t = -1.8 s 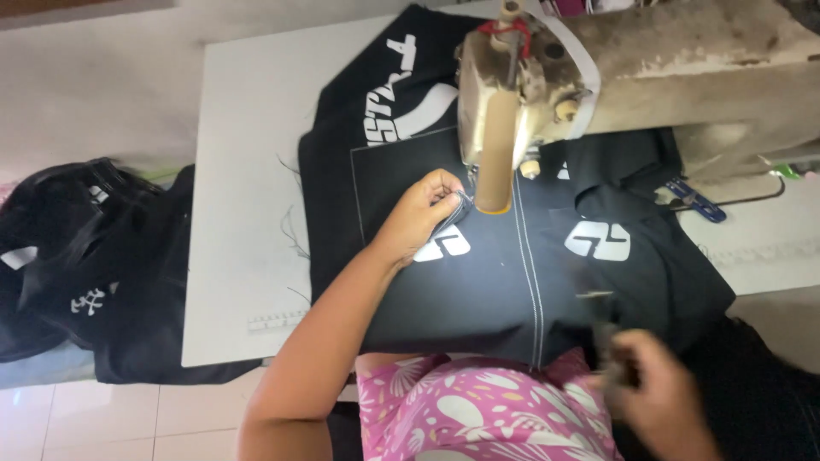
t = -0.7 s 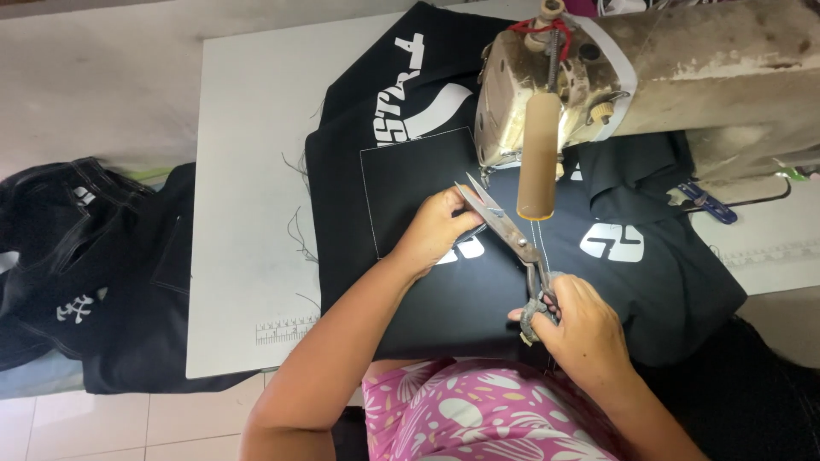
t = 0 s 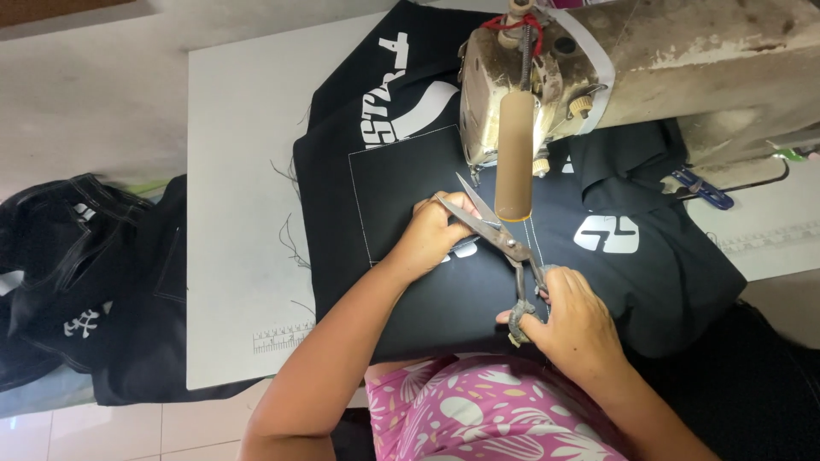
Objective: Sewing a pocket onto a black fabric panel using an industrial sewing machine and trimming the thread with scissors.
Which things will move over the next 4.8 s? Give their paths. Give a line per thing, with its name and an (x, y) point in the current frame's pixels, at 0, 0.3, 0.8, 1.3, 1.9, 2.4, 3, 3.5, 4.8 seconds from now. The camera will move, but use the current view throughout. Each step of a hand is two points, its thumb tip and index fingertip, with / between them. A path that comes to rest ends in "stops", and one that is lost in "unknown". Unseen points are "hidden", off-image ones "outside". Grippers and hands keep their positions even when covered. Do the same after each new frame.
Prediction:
black fabric panel with white lettering and pocket: (468, 262) (470, 261) (498, 241) (491, 253) (492, 249) (489, 245) (493, 253) (483, 244) (494, 246)
large metal scissors: (509, 246) (528, 263) outside outside stops
left hand: (480, 224)/(473, 229) (484, 232)/(480, 227) (506, 263)/(505, 238) (477, 286)/(497, 262) (435, 231)/(445, 207) (466, 208)/(463, 186) (463, 269)/(492, 246) (458, 257)/(474, 233) (487, 289)/(493, 246)
right hand: (500, 319)/(550, 307) (544, 315)/(561, 314) outside (537, 262)/(507, 242) (536, 265)/(499, 259) (540, 255)/(504, 255) (555, 255)/(533, 228) (520, 267)/(491, 247) (535, 275)/(505, 245)

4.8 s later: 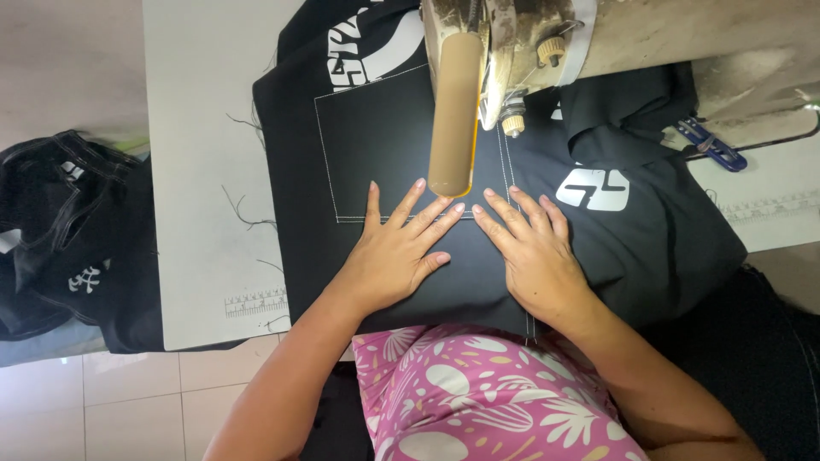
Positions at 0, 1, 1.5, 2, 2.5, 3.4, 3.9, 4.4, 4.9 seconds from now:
black fabric panel with white lettering and pocket: (461, 211) (464, 207) (458, 205) (453, 186) (441, 166) (416, 152) (415, 162) (413, 160) (404, 167)
left hand: (449, 258)/(460, 211) (445, 253)/(461, 215) (433, 241)/(452, 215) (431, 237)/(454, 206) (427, 202)/(447, 170) (417, 162)/(436, 132) (414, 166)/(432, 138) (415, 163)/(434, 138) (384, 193)/(358, 159)
right hand: (505, 242)/(474, 210) (510, 224)/(473, 210) (510, 225)/(474, 212) (512, 213)/(472, 201) (519, 179)/(469, 170) (785, 153)/(762, 114) unknown

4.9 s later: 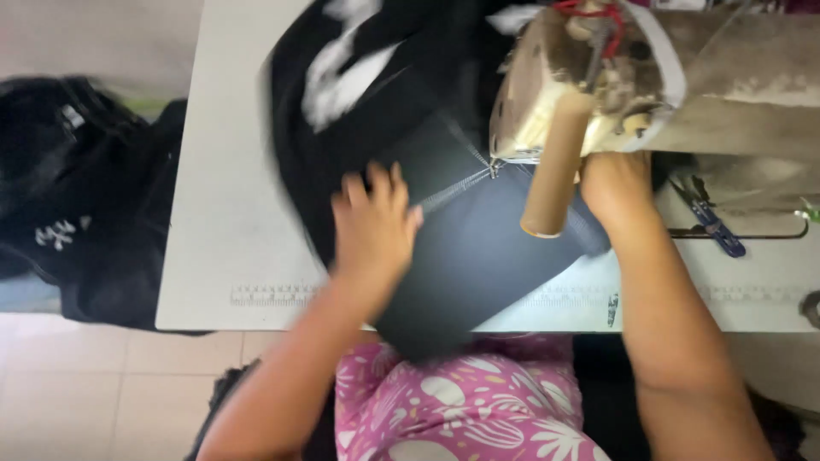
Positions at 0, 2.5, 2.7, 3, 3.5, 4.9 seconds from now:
black fabric panel with white lettering and pocket: (442, 192) (396, 217) (429, 219) (444, 232) (456, 248) (446, 231)
left hand: (421, 213)/(401, 176) (463, 243)/(483, 199) (479, 240)/(486, 207) (444, 210)/(438, 159) (480, 249)/(488, 211) (465, 324)/(494, 305)

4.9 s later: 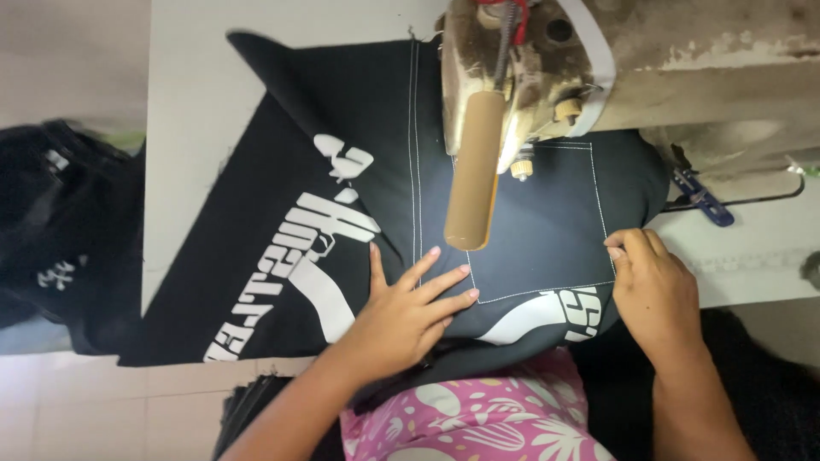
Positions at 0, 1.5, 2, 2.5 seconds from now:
black fabric panel with white lettering and pocket: (423, 224) (381, 211) (376, 203) (394, 190)
left hand: (449, 319)/(477, 296) (425, 189)/(449, 175) (450, 248)/(428, 202) (453, 245)/(433, 198)

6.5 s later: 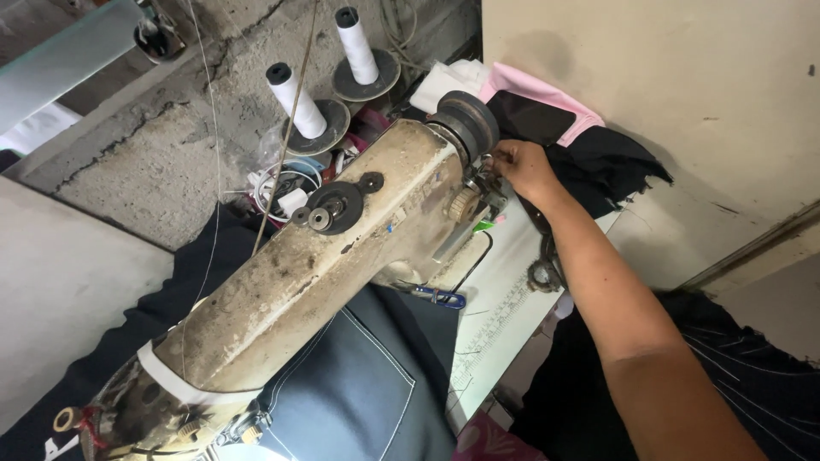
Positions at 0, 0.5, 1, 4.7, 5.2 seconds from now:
black fabric panel with white lettering and pocket: hidden hidden outside (227, 413) (306, 408)
right hand: (492, 155)/(490, 150) (492, 161)/(491, 158) (542, 146)/(527, 144) (363, 279)/(366, 266) (407, 362)/(415, 364)

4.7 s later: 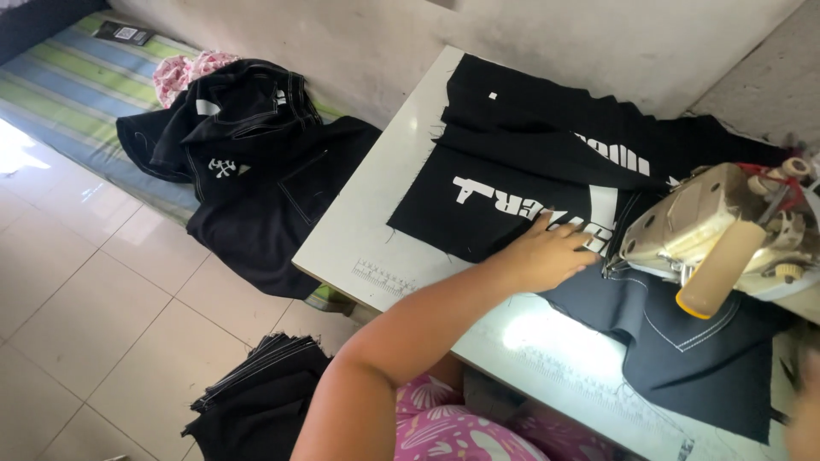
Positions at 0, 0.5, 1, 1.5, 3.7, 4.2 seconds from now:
black fabric panel with white lettering and pocket: (596, 237) (612, 304) (667, 362) (667, 363) (637, 328) (634, 322)
left hand: (572, 261)/(584, 261) (542, 228)/(583, 214) (584, 384)/(601, 337) (553, 400)/(580, 387) (570, 271)/(591, 274) (587, 226)/(607, 230)
right hand: (782, 329)/(785, 323) (718, 406)/(710, 412) (642, 384)/(640, 355) (613, 415)/(589, 385) outside unknown

